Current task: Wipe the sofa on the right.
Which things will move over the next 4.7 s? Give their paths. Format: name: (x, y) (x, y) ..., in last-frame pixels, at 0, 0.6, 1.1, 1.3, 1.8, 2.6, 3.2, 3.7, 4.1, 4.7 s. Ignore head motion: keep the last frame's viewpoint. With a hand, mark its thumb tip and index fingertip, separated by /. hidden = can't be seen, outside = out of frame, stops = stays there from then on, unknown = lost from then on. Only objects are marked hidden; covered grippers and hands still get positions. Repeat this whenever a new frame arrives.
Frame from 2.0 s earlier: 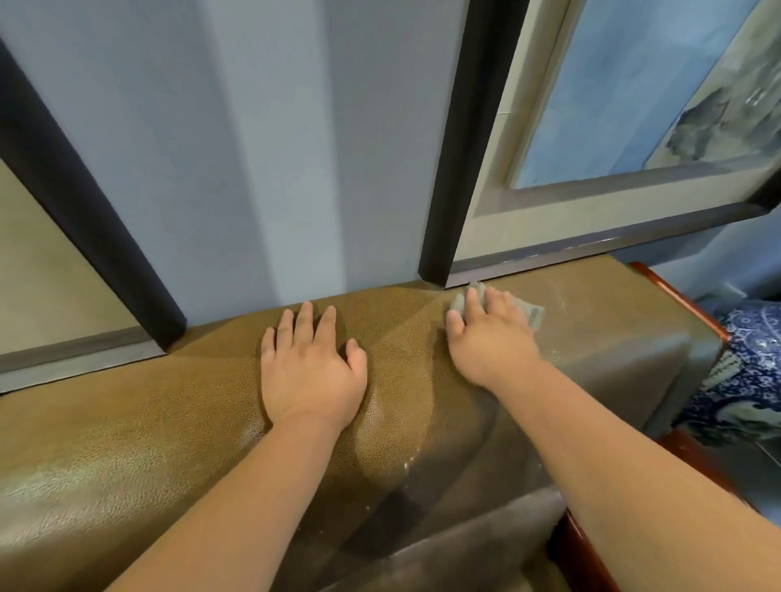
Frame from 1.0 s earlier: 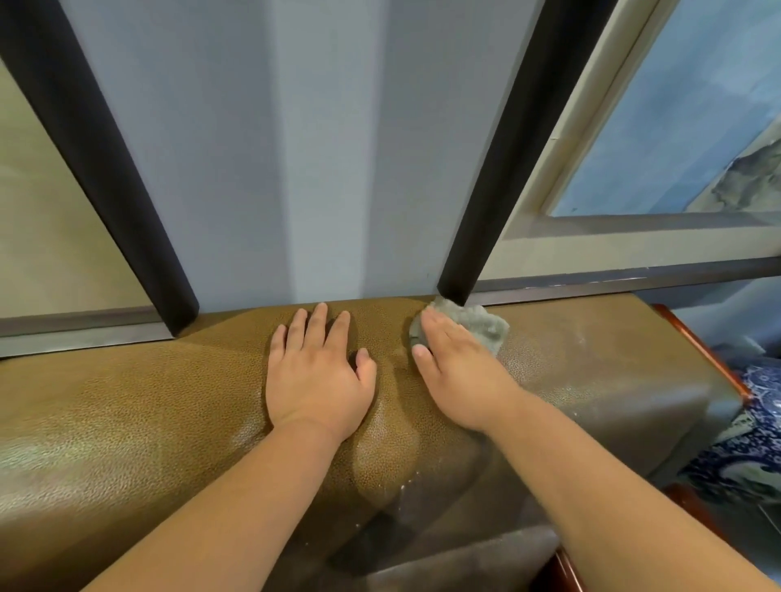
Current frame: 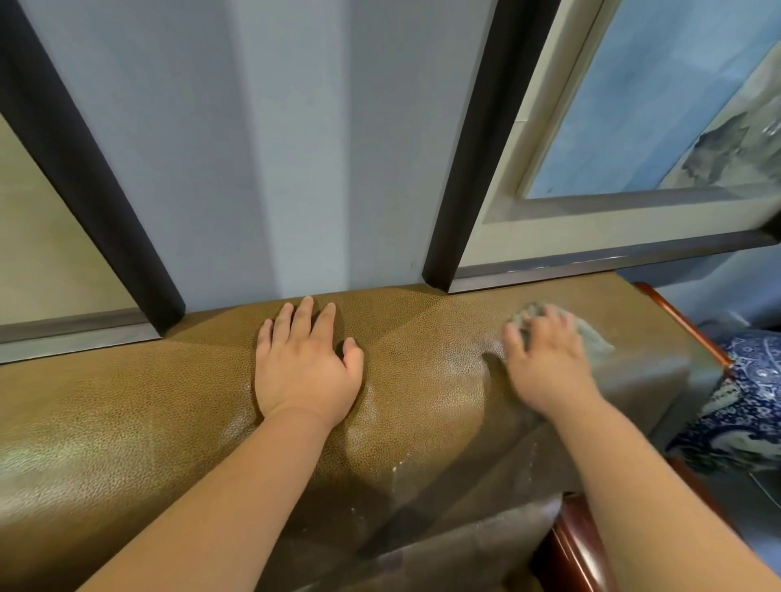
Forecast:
small grey cleaning cloth: (558, 330) (560, 325) (543, 293) (579, 294) (622, 294) (591, 366) (624, 275) (658, 348) (688, 374) (622, 433)
left hand: (349, 338)/(326, 305) (457, 328)/(430, 294) (461, 338)/(437, 299) (460, 337)/(436, 299) (459, 338)/(435, 302) (484, 332)/(459, 303) (533, 347)/(522, 311) (535, 348)/(523, 311) (538, 347)/(525, 310) (636, 384)/(656, 347)
right hand: (508, 325)/(527, 318) (520, 325)/(523, 300) (496, 313)/(508, 273) (544, 297)/(562, 270) (589, 290)/(596, 274) (577, 394)/(563, 350) (610, 274)/(622, 259) (618, 348)/(632, 329) (669, 365)/(684, 359) (584, 430)/(610, 415)

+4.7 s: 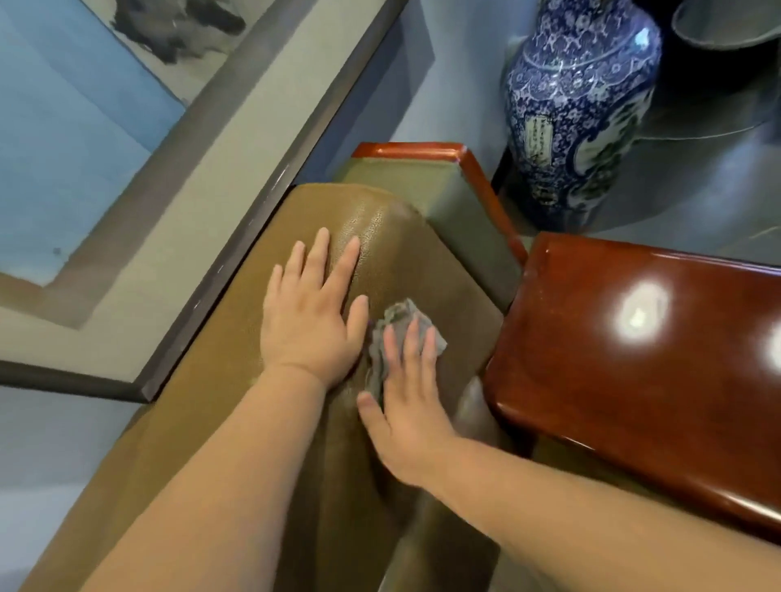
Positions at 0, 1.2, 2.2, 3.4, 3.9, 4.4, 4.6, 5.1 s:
small grey cleaning cloth: (404, 339) (496, 288) (372, 417) (433, 390) (428, 405) (423, 411) (382, 531) (358, 467)
left hand: (365, 292)/(353, 237) (369, 298)/(343, 240) (364, 294)/(345, 239) (280, 438)/(250, 374) stops
right hand: (361, 385)/(389, 329) (473, 282)/(494, 295) (315, 460)/(362, 390) (392, 394)/(436, 368) (392, 428)/(427, 382) (386, 427)/(429, 388) (337, 580)/(380, 501) (321, 506)/(353, 435)

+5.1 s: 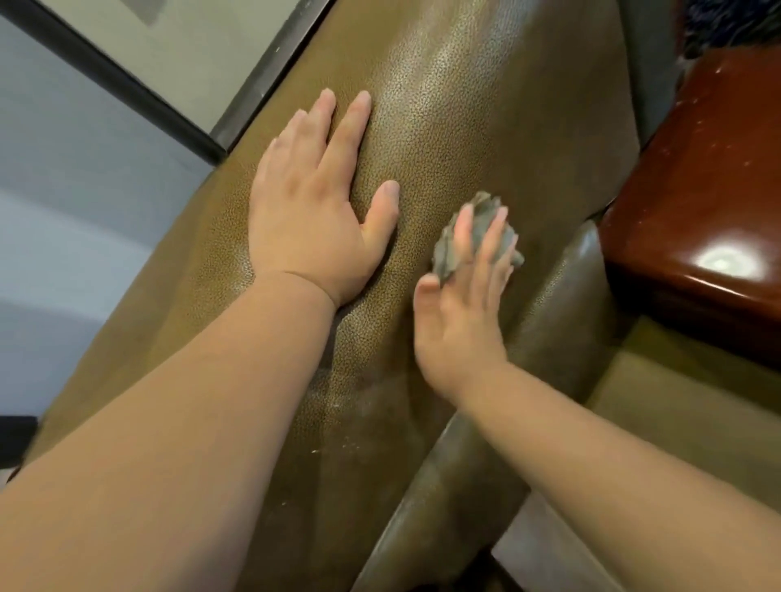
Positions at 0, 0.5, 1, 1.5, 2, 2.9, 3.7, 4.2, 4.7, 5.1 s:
small grey cleaning cloth: (476, 239) (403, 289) (318, 326) (374, 368) (424, 380) (441, 394) (316, 465) (294, 440) (225, 543) (245, 567)
left hand: (386, 181)/(353, 98) (323, 203)/(336, 148) (154, 455)/(137, 383) (172, 457)/(133, 388) (214, 481)/(156, 400) (212, 476)/(153, 399) (200, 476)/(152, 402) (174, 476)/(149, 399) outside outside
right hand: (430, 270)/(467, 212) (359, 337)/(369, 256) (258, 372)/(288, 271) (331, 390)/(382, 326) (389, 399)/(436, 349) (395, 410)/(456, 362) (262, 518)/(313, 411) (221, 488)/(304, 380) outside/(228, 488) outside/(261, 518)

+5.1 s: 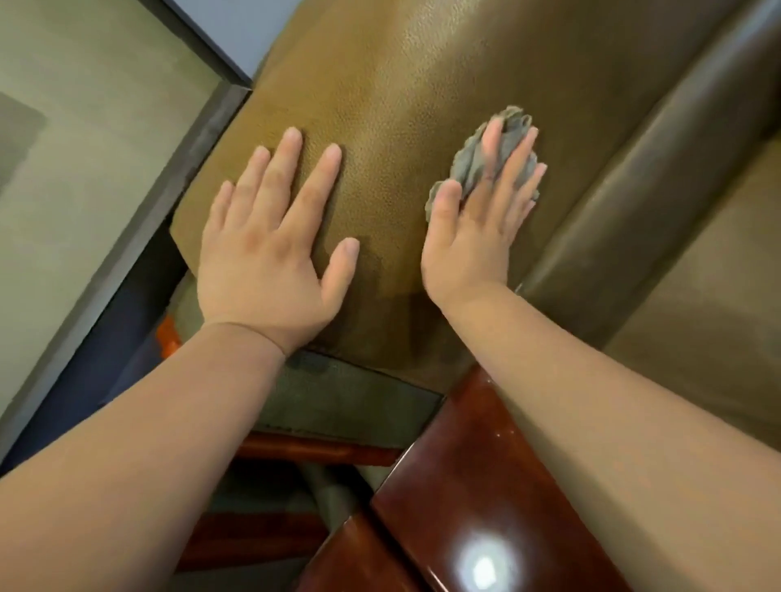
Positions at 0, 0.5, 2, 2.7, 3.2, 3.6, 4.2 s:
small grey cleaning cloth: (486, 161) (532, 229) (497, 378) (557, 370) (585, 434) outside (673, 458)
left hand: (348, 236)/(324, 152) (350, 237)/(316, 149) (350, 233)/(313, 161) (351, 236)/(321, 153) (353, 243)/(304, 186) outside/(559, 586) outside
right hand: (454, 177)/(495, 130) (489, 243)/(533, 205) (483, 397)/(487, 348) (555, 385)/(585, 342) (597, 463)/(571, 401) outside (690, 496)/(654, 432)

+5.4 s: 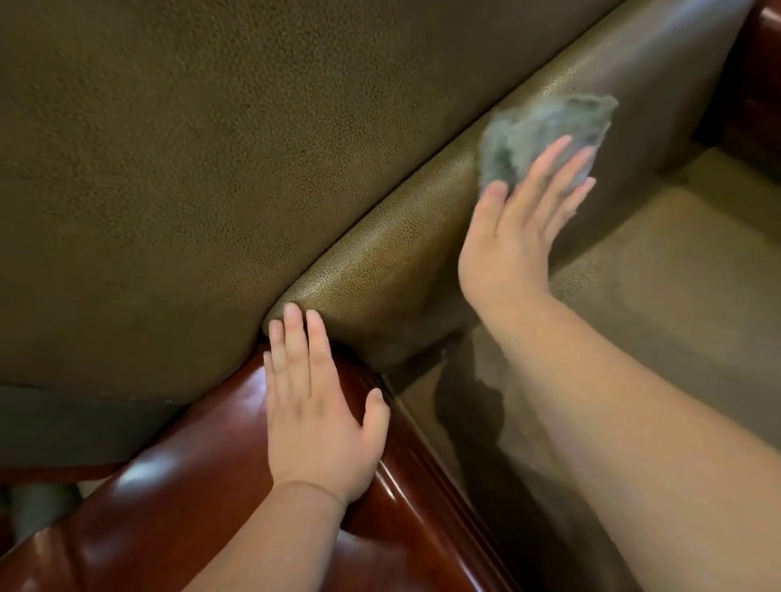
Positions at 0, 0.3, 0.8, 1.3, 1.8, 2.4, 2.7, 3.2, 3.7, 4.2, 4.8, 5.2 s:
small grey cleaning cloth: (543, 144) (461, 259) (543, 197) (611, 157) (713, 100) (626, 59) (669, 8) (638, 69) (640, 129) (633, 152) outside hidden
left hand: (370, 391)/(305, 317) (372, 390)/(306, 318) (449, 312)/(469, 210) (491, 240)/(546, 144) (491, 238)/(545, 163) (488, 240)/(532, 179) (492, 234)/(546, 175) (490, 236)/(553, 174) (486, 237)/(539, 171) (488, 238)/(541, 172) (591, 459)/(558, 433) outside
right hand: (496, 190)/(548, 153) (429, 296)/(455, 279) (497, 208)/(548, 198) (596, 173)/(634, 145) (704, 100)/(711, 123) (597, 94)/(613, 33) (658, 11)/outside (600, 101)/(669, 32) (589, 141)/(642, 124) (609, 173)/(604, 173) outside unknown

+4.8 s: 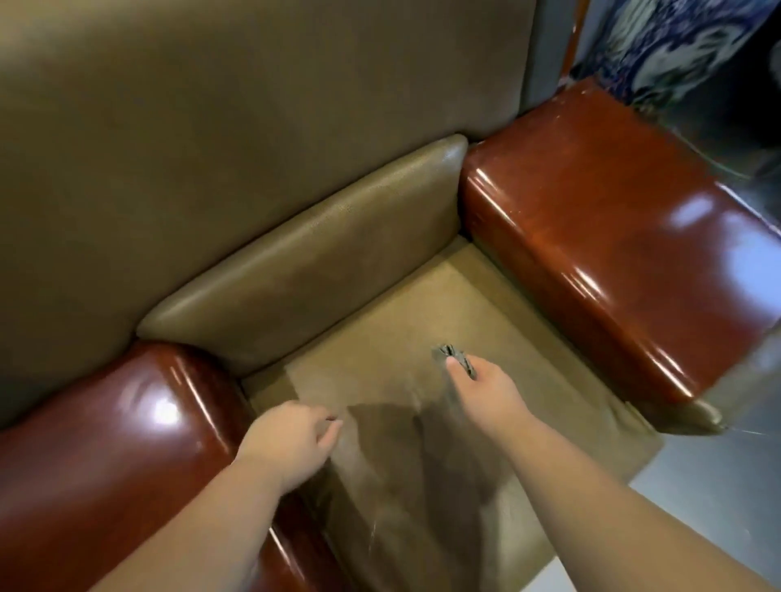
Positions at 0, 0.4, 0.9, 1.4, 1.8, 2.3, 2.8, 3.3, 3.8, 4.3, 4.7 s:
small grey cleaning cloth: (456, 358) (550, 532) outside hidden hidden hidden outside outside outside outside outside
left hand: (342, 416)/(339, 408) (286, 580)/(289, 512) outside unknown
right hand: (451, 356)/(458, 386) (541, 536)/(548, 576) outside unknown

